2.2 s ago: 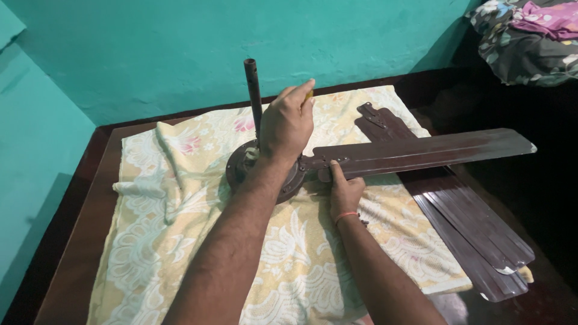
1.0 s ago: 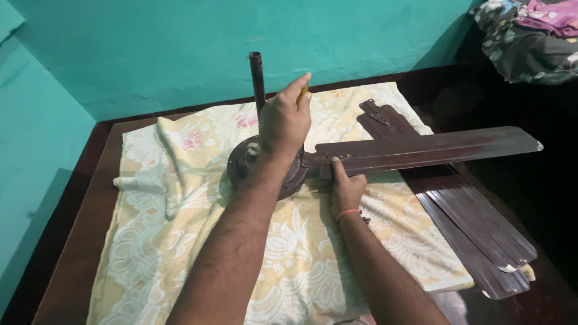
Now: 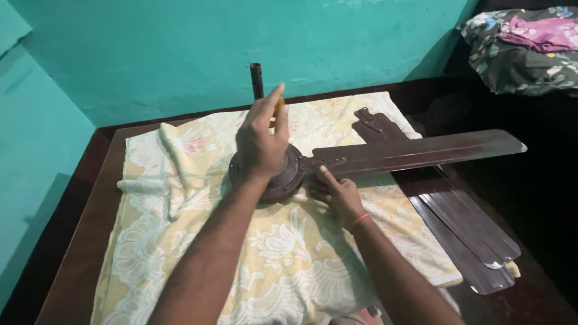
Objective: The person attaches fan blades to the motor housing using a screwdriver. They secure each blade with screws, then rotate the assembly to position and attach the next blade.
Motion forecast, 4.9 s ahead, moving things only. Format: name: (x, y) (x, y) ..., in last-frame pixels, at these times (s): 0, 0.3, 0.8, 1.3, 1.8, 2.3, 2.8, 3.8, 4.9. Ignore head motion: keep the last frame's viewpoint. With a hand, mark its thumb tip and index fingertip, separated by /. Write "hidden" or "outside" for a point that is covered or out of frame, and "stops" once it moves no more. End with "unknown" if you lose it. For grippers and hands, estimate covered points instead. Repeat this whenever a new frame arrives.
yellow-handled screwdriver: (276, 122) (239, 158) (244, 171) (242, 176) (241, 176) (242, 177) (242, 178) (242, 177) (253, 164)
small dark screw: hidden hidden (358, 211) (353, 215) (317, 168) (302, 161) stops
left hand: (283, 106)/(282, 84) (254, 135)/(253, 115) (260, 155)/(252, 140) (258, 160)/(248, 141) (257, 161)/(248, 143) (258, 162)/(250, 144) (259, 162)/(250, 144) (259, 162)/(249, 143) (266, 158)/(256, 140)
right hand: (323, 168)/(313, 177) (337, 185)/(331, 184) (365, 214)/(363, 207) (360, 213)/(356, 210) (323, 176)/(320, 167) (307, 165)/(304, 161) (308, 167)/(301, 164) (305, 168)/(303, 162) (304, 170)/(304, 166)

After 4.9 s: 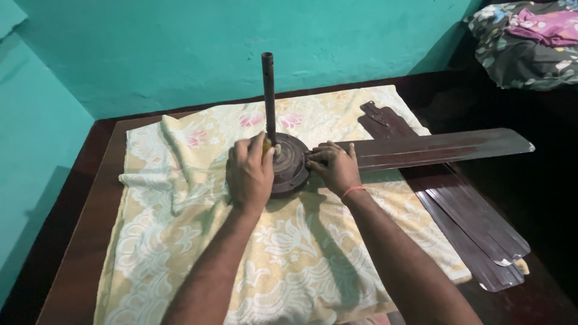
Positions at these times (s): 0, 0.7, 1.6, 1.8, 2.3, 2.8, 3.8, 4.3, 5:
yellow-handled screwdriver: (258, 158) (301, 115) (297, 116) (298, 115) (304, 113) (314, 111) stops
left hand: (271, 152)/(261, 133) (306, 104)/(295, 79) (298, 103)/(288, 79) (300, 105)/(289, 81) (307, 105)/(300, 77) (320, 111)/(319, 81) (308, 109)/(307, 77) (306, 109)/(304, 76) (310, 109)/(313, 77)

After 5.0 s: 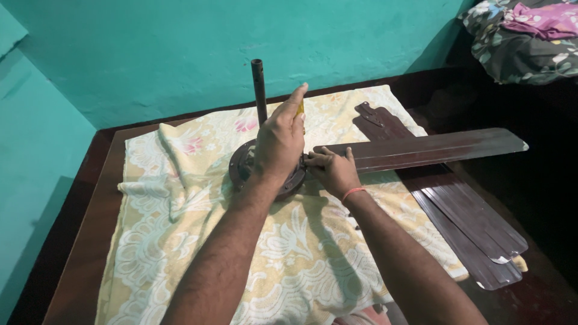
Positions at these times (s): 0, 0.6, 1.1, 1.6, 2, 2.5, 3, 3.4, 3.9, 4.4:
left hand: (301, 114)/(302, 82) (305, 117)/(301, 82) (303, 117)/(299, 85) (307, 119)/(305, 84) stops

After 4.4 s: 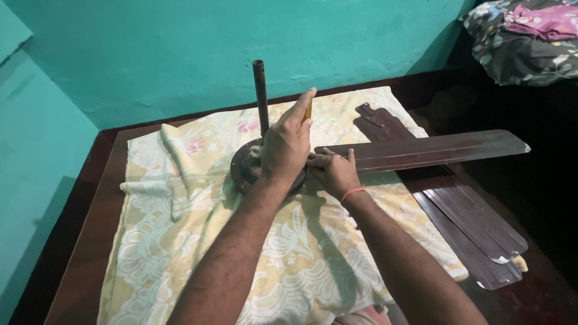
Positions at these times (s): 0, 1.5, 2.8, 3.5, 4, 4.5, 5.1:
left hand: (309, 120)/(309, 87) (307, 121)/(307, 88) (309, 119)/(310, 86) (313, 117)/(309, 87) (310, 113)/(306, 81) (315, 114)/(311, 82) (307, 107)/(304, 79)
right hand: (309, 170)/(305, 164) (307, 167)/(309, 162) (344, 166)/(370, 162) (317, 161)/(309, 164) (317, 162)/(308, 165) (324, 161)/(311, 168) (321, 164)/(311, 168)

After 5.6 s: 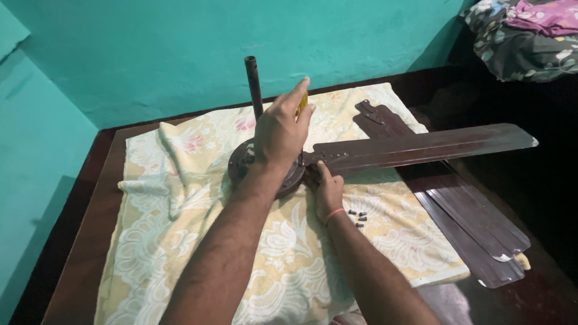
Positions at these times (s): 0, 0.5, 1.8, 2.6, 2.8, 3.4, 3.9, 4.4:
left hand: (311, 106)/(304, 77) (309, 103)/(305, 72) (308, 105)/(302, 79) (309, 99)/(303, 80) (307, 95)/(302, 77) (310, 93)/(305, 79) stops

